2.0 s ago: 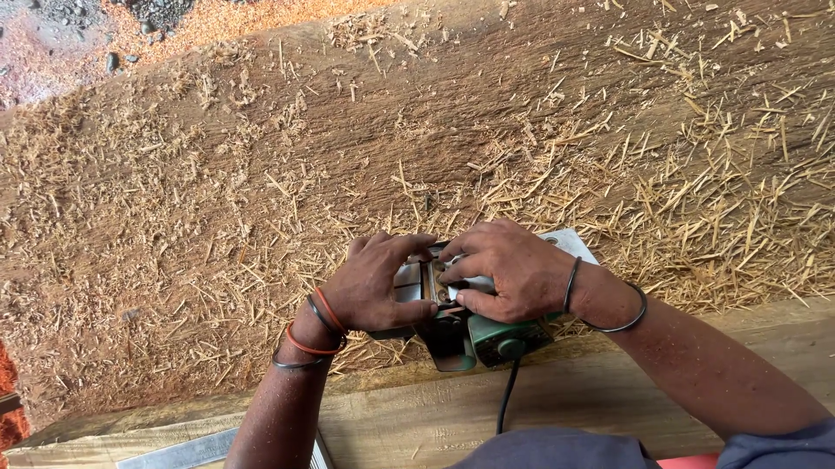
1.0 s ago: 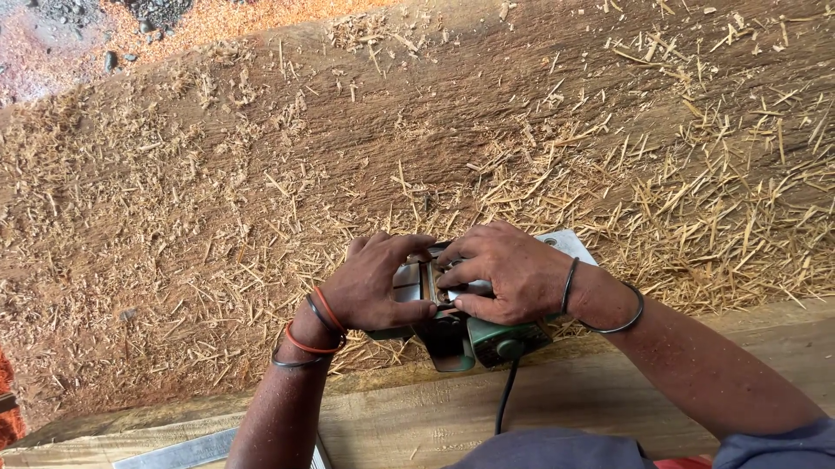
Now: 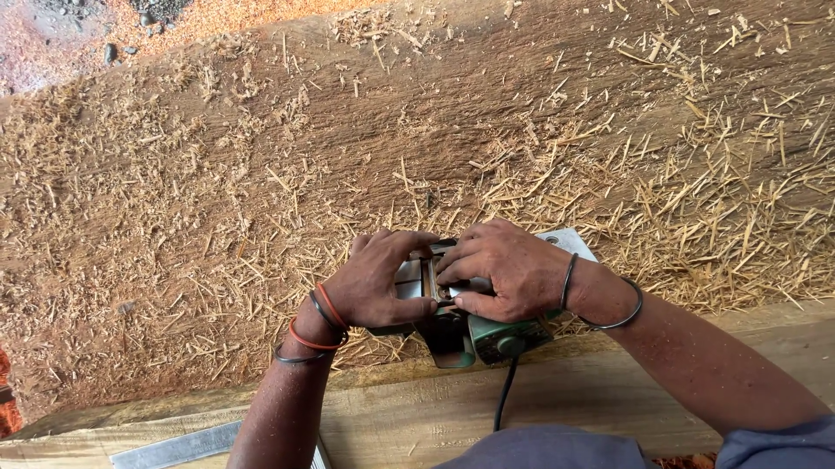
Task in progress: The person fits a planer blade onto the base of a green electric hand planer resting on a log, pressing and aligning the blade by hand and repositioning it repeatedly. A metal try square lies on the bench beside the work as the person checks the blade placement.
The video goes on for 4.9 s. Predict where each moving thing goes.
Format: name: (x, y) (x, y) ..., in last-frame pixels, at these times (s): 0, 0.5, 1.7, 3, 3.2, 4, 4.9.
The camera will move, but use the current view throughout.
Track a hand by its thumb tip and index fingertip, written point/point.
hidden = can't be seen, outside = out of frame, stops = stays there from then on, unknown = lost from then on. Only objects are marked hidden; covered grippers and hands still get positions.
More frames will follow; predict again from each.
left hand: (428, 312)/(437, 240) (428, 311)/(437, 240) (428, 310)/(435, 240) (431, 312)/(435, 241) (428, 321)/(423, 238) (439, 340)/(440, 308) (437, 339)/(442, 312)
right hand: (462, 305)/(443, 287) (462, 305)/(443, 286) (464, 305)/(442, 285) (465, 306)/(444, 286) (468, 314)/(443, 284) (454, 303)/(438, 290) (451, 302)/(418, 283)

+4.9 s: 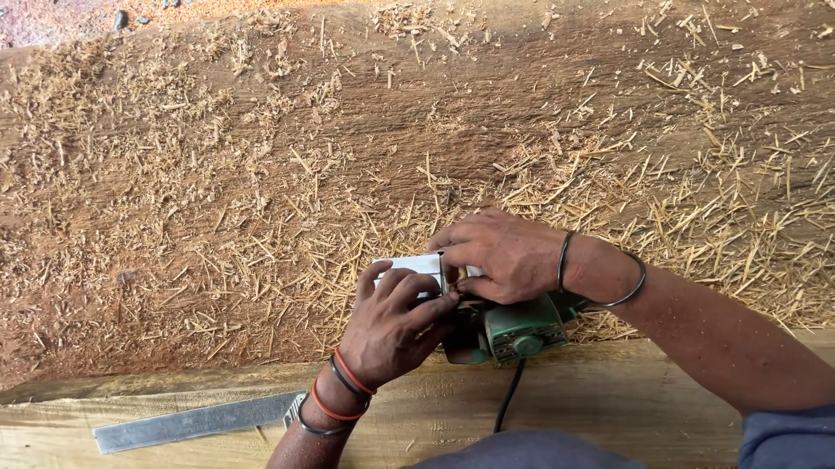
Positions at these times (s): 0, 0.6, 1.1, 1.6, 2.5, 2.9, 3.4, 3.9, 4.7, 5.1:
right hand: (464, 291)/(433, 270) (459, 293)/(435, 274) (462, 293)/(440, 275) (460, 294)/(443, 277) (455, 261)/(457, 252) (452, 262)/(453, 251) (453, 263)/(455, 255) (457, 263)/(450, 254) (461, 266)/(448, 256) (460, 262)/(465, 255)

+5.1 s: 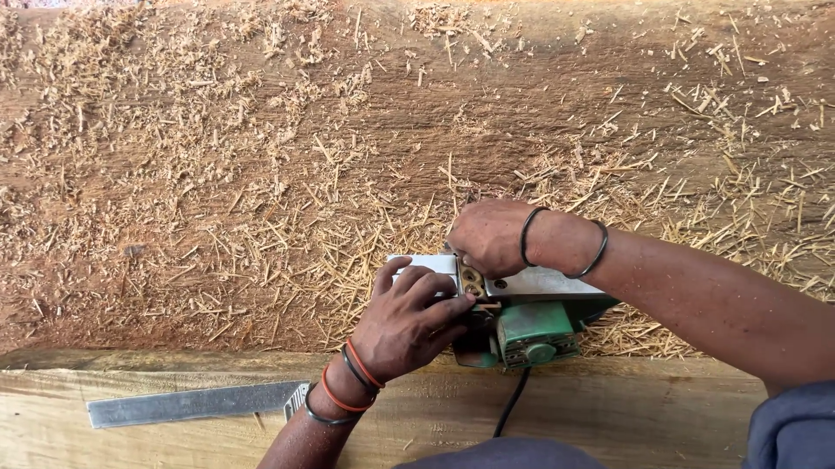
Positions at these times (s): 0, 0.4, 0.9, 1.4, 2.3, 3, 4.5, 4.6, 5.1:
right hand: (471, 263)/(477, 257) (475, 267)/(478, 262) (478, 293)/(478, 279) (475, 294)/(480, 280) (476, 240)/(472, 239) (477, 236)/(470, 231) (465, 274)/(472, 262) (464, 274)/(473, 261) (462, 275)/(465, 259)

